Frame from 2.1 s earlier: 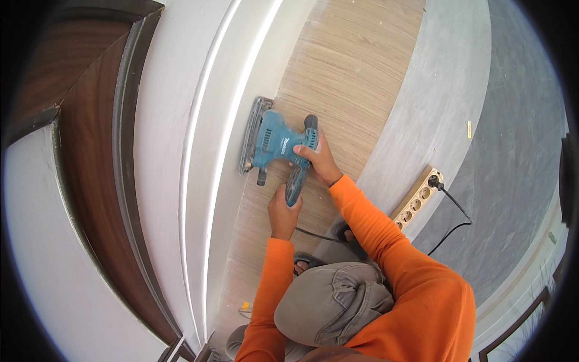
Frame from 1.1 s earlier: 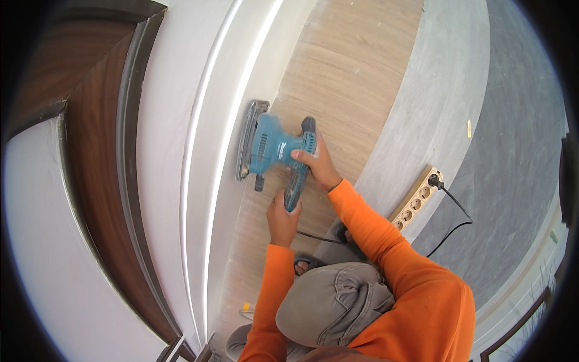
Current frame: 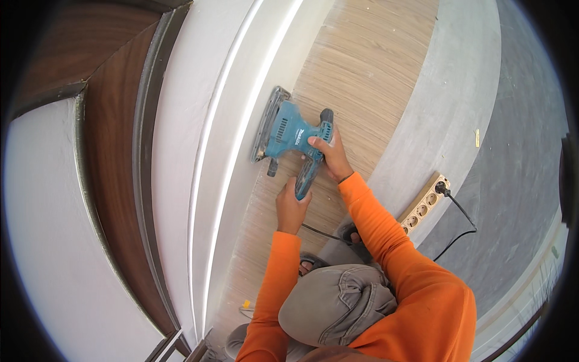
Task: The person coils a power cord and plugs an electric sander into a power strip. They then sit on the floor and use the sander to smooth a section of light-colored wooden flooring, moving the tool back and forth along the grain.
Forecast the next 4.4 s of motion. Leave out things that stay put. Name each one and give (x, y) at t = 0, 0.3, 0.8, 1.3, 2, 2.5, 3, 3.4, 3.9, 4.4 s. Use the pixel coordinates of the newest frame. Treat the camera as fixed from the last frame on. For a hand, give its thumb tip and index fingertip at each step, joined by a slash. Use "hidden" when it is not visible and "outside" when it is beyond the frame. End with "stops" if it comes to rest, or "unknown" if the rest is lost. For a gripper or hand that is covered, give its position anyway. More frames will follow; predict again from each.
teal Makita electric sander: (294, 133) (293, 144) (285, 161) (300, 123) (286, 156) (281, 151) (296, 112) (293, 120) (312, 77) (290, 128)
left hand: (310, 190)/(301, 184) (308, 196)/(300, 191) (304, 209)/(295, 203) (310, 179)/(301, 174) (299, 208)/(291, 201) (294, 206)/(285, 198) (306, 181)/(296, 171) (305, 181)/(295, 173) (324, 144)/(313, 132) (304, 189)/(295, 182)
right hand: (309, 140)/(318, 121) (308, 146)/(318, 129) (299, 166)/(309, 143) (314, 128)/(322, 117) (298, 161)/(310, 142) (293, 159)/(307, 140) (312, 119)/(322, 105) (309, 122)/(321, 109) (332, 75)/(335, 73) (307, 130)/(318, 119)

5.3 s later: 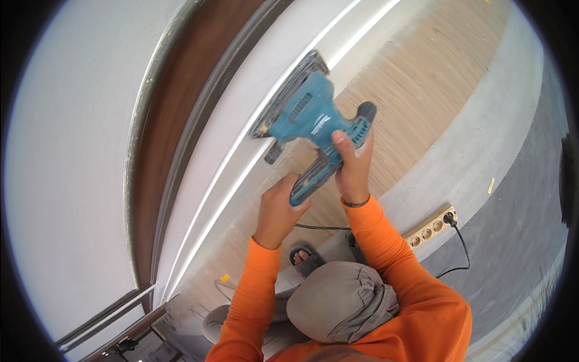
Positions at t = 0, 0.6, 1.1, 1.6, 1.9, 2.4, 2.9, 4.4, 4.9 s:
teal Makita electric sander: (313, 118) (334, 85) (340, 78) (328, 89) (301, 126) (341, 76) (297, 129) (296, 219) (265, 229)
left hand: (309, 195)/(300, 182) (325, 169)/(316, 158) (330, 165)/(321, 152) (321, 174)/(311, 163) (299, 200)/(291, 190) (329, 166)/(319, 153) (293, 202)/(288, 193) (302, 279)/(294, 262) (270, 282)/(268, 267)
right hand: (336, 131)/(348, 117) (363, 95)/(368, 86) (371, 87)/(375, 79) (356, 101)/(365, 90) (318, 142)/(340, 122) (371, 90)/(374, 81) (315, 152)/(336, 125) (307, 256)/(327, 225) (280, 250)/(297, 221)

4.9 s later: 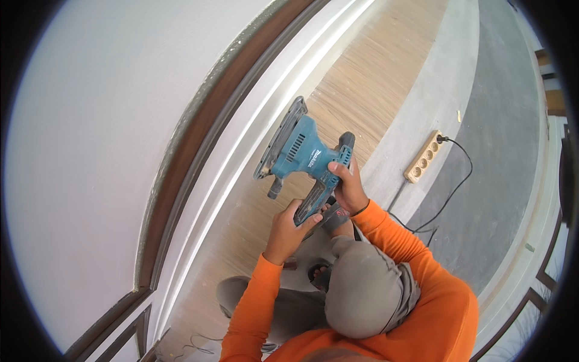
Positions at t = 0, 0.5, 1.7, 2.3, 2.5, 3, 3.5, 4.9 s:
teal Makita electric sander: (307, 154) (305, 131) (306, 135) (299, 145) (299, 147) (291, 158) (277, 175) (368, 146)
left hand: (324, 215)/(312, 206) (322, 190)/(308, 185) (320, 195)/(304, 187) (312, 204)/(296, 194) (311, 204)/(295, 194) (307, 212)/(291, 202) (300, 224)/(284, 214) (263, 143)/(264, 134)
right hand: (331, 163)/(332, 144) (335, 138)/(326, 126) (334, 143)/(327, 132) (328, 149)/(318, 145) (328, 151)/(316, 145) (324, 160)/(310, 153) (312, 176)/(298, 164) (391, 135)/(376, 134)

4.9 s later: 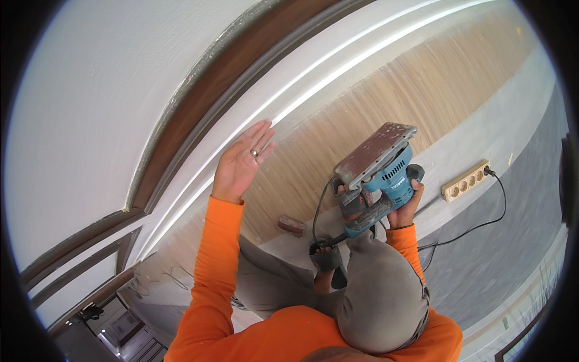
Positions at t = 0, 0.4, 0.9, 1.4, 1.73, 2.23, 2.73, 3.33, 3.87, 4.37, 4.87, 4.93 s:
teal Makita electric sander: (385, 176) (379, 177) (369, 165) (370, 166) (346, 173) (313, 203) (304, 200) (327, 185) (365, 173) (363, 176) (376, 176) (375, 175)
left hand: (251, 138)/(264, 123) (242, 134)/(260, 115) (358, 218)/(350, 199) (360, 213)/(356, 198) (332, 204)/(332, 205) (298, 229)/(293, 232) (291, 231)/(287, 235) (312, 226)/(309, 218) (338, 180)/(341, 177) (351, 186)/(343, 175) (353, 196)/(349, 182) (354, 198)/(351, 185)
right hand: (416, 180)/(401, 167) (409, 181)/(397, 170) (401, 176)/(393, 172) (388, 178)/(390, 171) (384, 154)/(374, 160) (404, 38)/(408, 38) (437, 38)/(428, 35) (398, 131)/(378, 122) (404, 180)/(393, 154) (370, 204)/(406, 155) (400, 206)/(412, 161) (405, 203)/(410, 161)

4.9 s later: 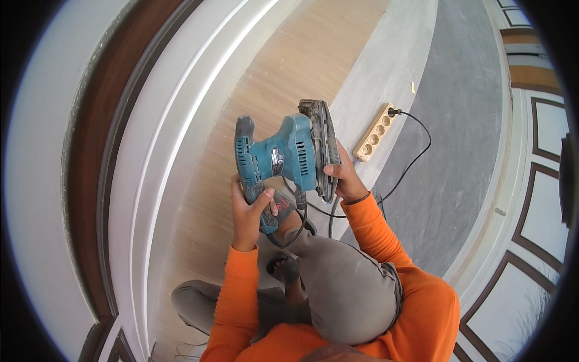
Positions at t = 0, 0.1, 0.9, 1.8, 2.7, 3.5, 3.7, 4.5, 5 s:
teal Makita electric sander: (284, 157) (283, 156) (263, 160) (259, 173) (241, 195) (231, 197) (230, 201) (221, 258) (214, 264)
left hand: (270, 189)/(259, 178) (272, 191)/(262, 180) (265, 196)/(247, 182) (278, 211)/(252, 192) (224, 235)/(232, 246) (219, 240)/(230, 242) (220, 242)/(228, 248) (223, 295)/(228, 280) (218, 300)/(222, 287)
right hand: (325, 170)/(315, 126) (328, 164)/(313, 127) (289, 137)/(288, 124) (282, 145)/(280, 140) (260, 173)/(252, 135) (262, 189)/(246, 144) (266, 205)/(243, 162) (160, 179)/(183, 135) (169, 156)/(194, 120)

